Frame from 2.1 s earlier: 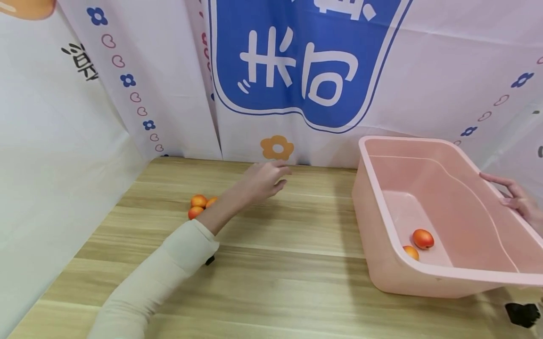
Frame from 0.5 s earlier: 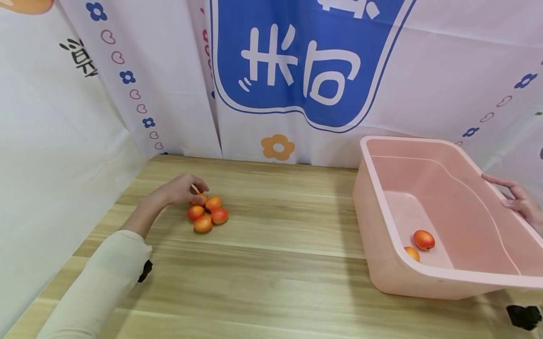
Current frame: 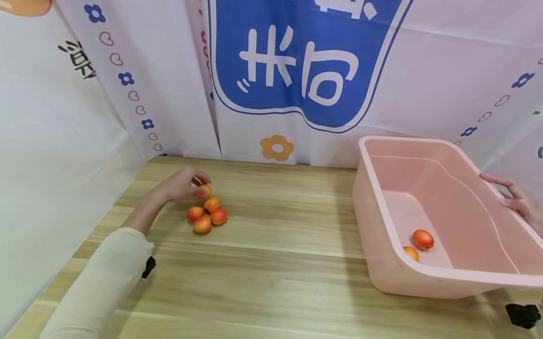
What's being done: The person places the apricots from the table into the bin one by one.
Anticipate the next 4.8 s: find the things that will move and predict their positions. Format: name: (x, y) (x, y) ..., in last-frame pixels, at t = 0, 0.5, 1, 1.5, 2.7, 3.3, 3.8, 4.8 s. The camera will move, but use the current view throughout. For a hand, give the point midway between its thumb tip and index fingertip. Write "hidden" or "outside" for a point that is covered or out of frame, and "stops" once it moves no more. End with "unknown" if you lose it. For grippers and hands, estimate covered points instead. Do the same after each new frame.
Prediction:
orange-red apricot: (204, 191) (237, 175) (271, 163) (302, 153) (396, 158) (440, 171) (470, 179) (459, 191)
left hand: (203, 188) (233, 173) (266, 160) (296, 149) (392, 152) (437, 166) (465, 178) (459, 188)

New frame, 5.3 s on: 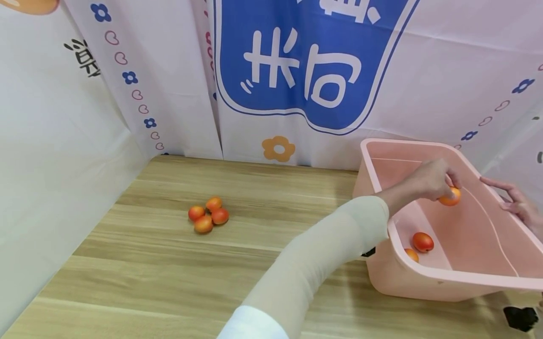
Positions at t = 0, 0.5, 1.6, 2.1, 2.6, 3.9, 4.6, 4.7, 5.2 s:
orange-red apricot: (450, 196) (445, 200) (414, 204) stops
left hand: (449, 193) (444, 197) (426, 185) (391, 176) (352, 175) (251, 187) (215, 205) (213, 208) (210, 219)

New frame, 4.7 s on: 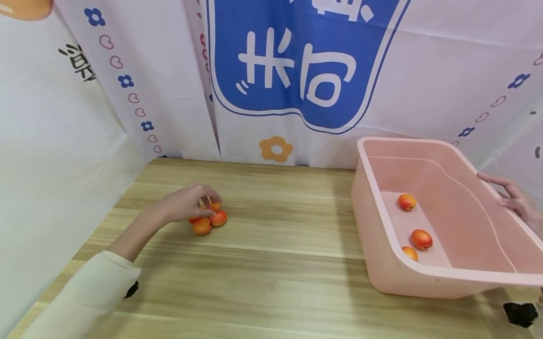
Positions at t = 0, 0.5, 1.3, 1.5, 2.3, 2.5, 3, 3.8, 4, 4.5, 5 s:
orange-red apricot: (202, 226) (202, 226) (202, 226) (203, 220) (215, 201) (221, 200) (238, 199) (268, 182) (278, 179) (298, 163) (326, 158)
left hand: (210, 209) (208, 221) (204, 219) (205, 214) (210, 200) (216, 199) (231, 197) (260, 177) (269, 174) (288, 158) (317, 154)

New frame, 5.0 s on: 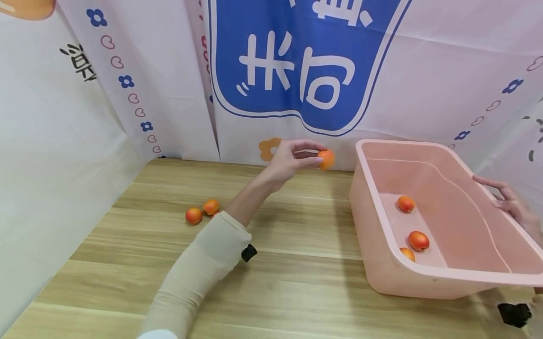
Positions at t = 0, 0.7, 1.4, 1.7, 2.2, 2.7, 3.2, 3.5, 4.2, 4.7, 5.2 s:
orange-red apricot: (326, 159) (377, 162) (418, 165) (421, 164) (427, 173) (429, 178) (420, 179) (405, 215) stops
left hand: (316, 155) (370, 156) (410, 161) (416, 160) (421, 170) (423, 175) (415, 177) (414, 176) (413, 174) (381, 160) (337, 168)

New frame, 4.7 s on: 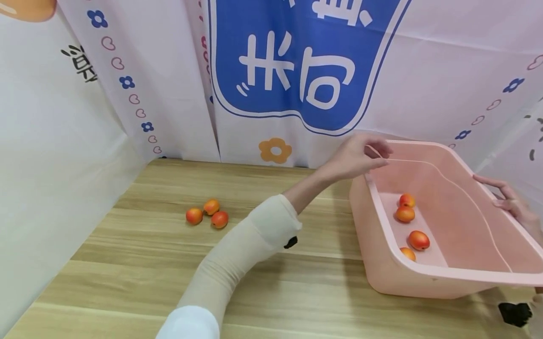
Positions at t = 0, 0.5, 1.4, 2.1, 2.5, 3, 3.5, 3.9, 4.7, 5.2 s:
orange-red apricot: (211, 207) (211, 207) (211, 207) (211, 207) (211, 207) (212, 207) (218, 201) (234, 189) (272, 175) (300, 170)
left hand: (381, 160) (337, 168) (264, 181) (228, 188) (220, 197) (216, 203) (221, 197) (233, 188) (270, 177) (297, 169)

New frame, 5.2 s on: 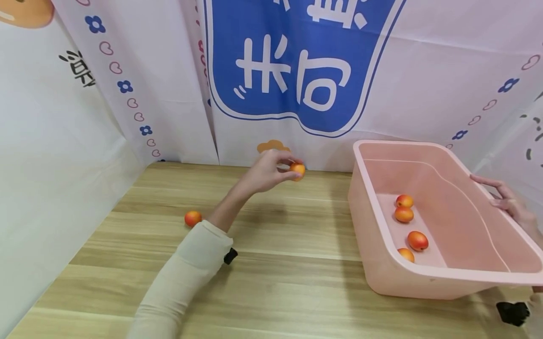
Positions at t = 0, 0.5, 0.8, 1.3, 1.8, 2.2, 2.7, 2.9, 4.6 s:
orange-red apricot: (297, 171) (340, 172) (365, 173) (405, 170) (433, 176) (436, 177) (429, 182) (424, 189) (386, 214)
left hand: (295, 171) (337, 170) (361, 169) (404, 167) (432, 172) (437, 173) (433, 180) (428, 186) (401, 190)

